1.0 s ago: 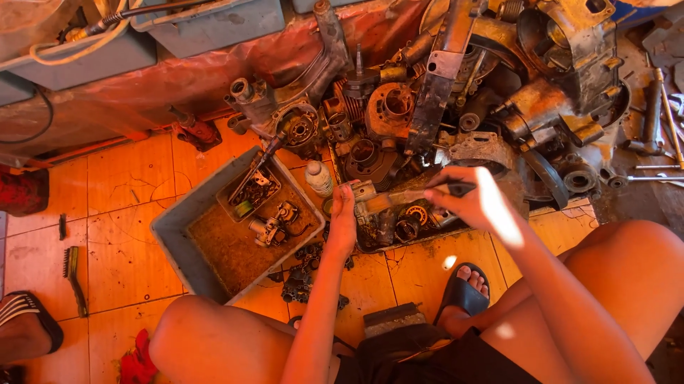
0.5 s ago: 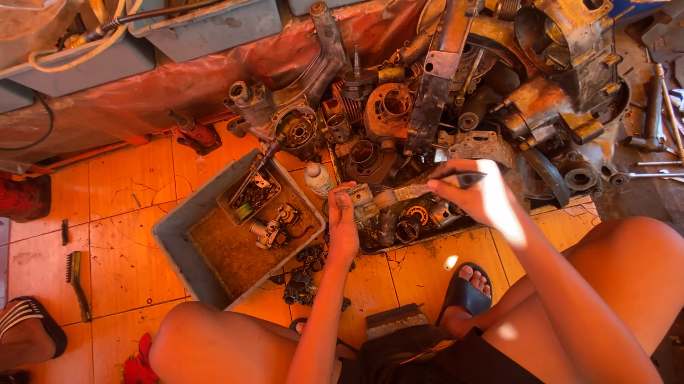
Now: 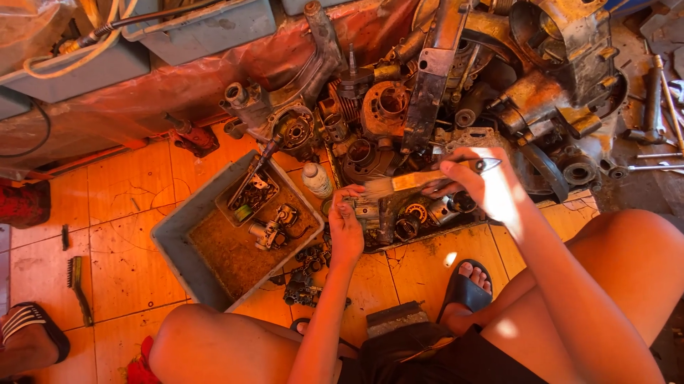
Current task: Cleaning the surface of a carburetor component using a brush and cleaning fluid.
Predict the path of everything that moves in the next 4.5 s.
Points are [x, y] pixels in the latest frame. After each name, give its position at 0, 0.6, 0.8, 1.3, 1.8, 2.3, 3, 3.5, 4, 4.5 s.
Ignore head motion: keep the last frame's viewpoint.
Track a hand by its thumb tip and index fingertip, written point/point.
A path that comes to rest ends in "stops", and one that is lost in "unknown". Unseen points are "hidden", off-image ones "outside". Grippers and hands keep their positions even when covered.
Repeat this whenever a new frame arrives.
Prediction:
metal carburetor body: [364, 210] [360, 214] [364, 214] [364, 213] [361, 209] [354, 204] [370, 209] [371, 212] [376, 217] [379, 221]
black-handled paintbrush: [425, 177] [414, 209] [409, 207] [431, 208] [413, 187] [407, 198] [420, 200] [420, 199] [425, 200] [422, 192]
left hand: [338, 200]/[360, 202] [337, 189]/[364, 197] [346, 190]/[371, 199] [346, 187]/[366, 204] [343, 185]/[365, 200] [374, 198]/[370, 191] [387, 210]/[361, 196] [393, 213]/[363, 186] [396, 217]/[370, 197] [401, 230]/[368, 206]
right hand: [438, 168]/[435, 176] [425, 204]/[423, 205] [414, 213]/[407, 216] [431, 208]/[432, 217] [421, 190]/[417, 198] [407, 199]/[405, 203] [430, 197]/[427, 202] [426, 198]/[426, 199] [429, 199]/[428, 202] [429, 186]/[425, 190]

